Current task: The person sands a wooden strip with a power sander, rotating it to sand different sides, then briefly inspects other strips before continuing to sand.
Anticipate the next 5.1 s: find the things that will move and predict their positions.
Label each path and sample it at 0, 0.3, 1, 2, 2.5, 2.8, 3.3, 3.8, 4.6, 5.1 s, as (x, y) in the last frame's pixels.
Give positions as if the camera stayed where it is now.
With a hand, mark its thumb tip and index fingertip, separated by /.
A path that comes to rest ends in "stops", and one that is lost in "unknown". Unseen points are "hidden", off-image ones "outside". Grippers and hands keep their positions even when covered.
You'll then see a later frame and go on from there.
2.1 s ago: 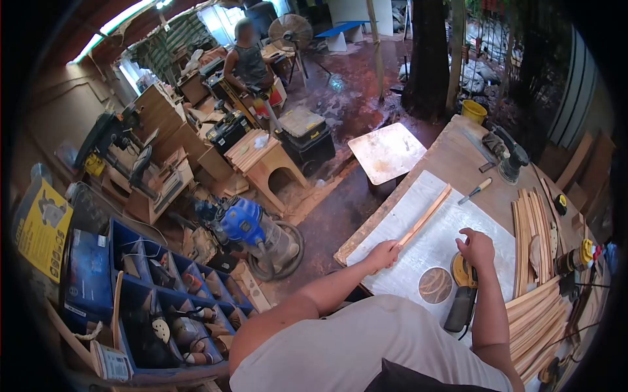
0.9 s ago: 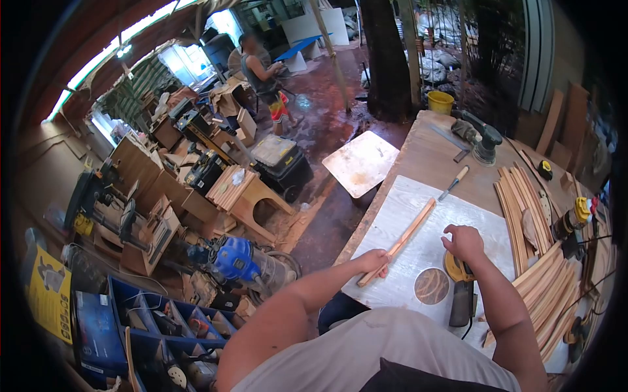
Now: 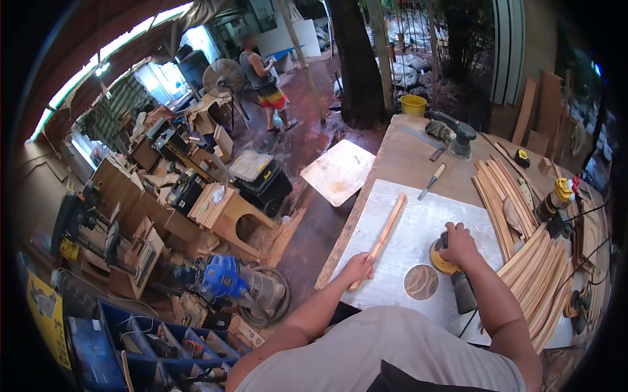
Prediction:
light wooden strip: (381, 243) (383, 254) (389, 258) (385, 272) (379, 273) (390, 263) (392, 258) (389, 249) (387, 245) (386, 243)
yellow and black orbital sander: (448, 261) (448, 260) (417, 246) (404, 254) (403, 260) (425, 235) (455, 243) (450, 245) (443, 243) (440, 242)
left hand: (375, 256)/(373, 261) (370, 265)/(365, 272) (376, 272)/(369, 280) (374, 282)/(367, 290) (367, 284)/(361, 290) (369, 282)/(363, 289) (370, 276)/(365, 286) (369, 270)/(364, 280) stops
right hand: (443, 251)/(451, 225) (443, 252)/(449, 227) (413, 235)/(415, 211) (396, 247)/(388, 225) (398, 251)/(390, 232) (420, 221)/(420, 198) (451, 231)/(453, 203) (443, 230)/(450, 211) (435, 229)/(439, 212) (431, 229)/(435, 211)

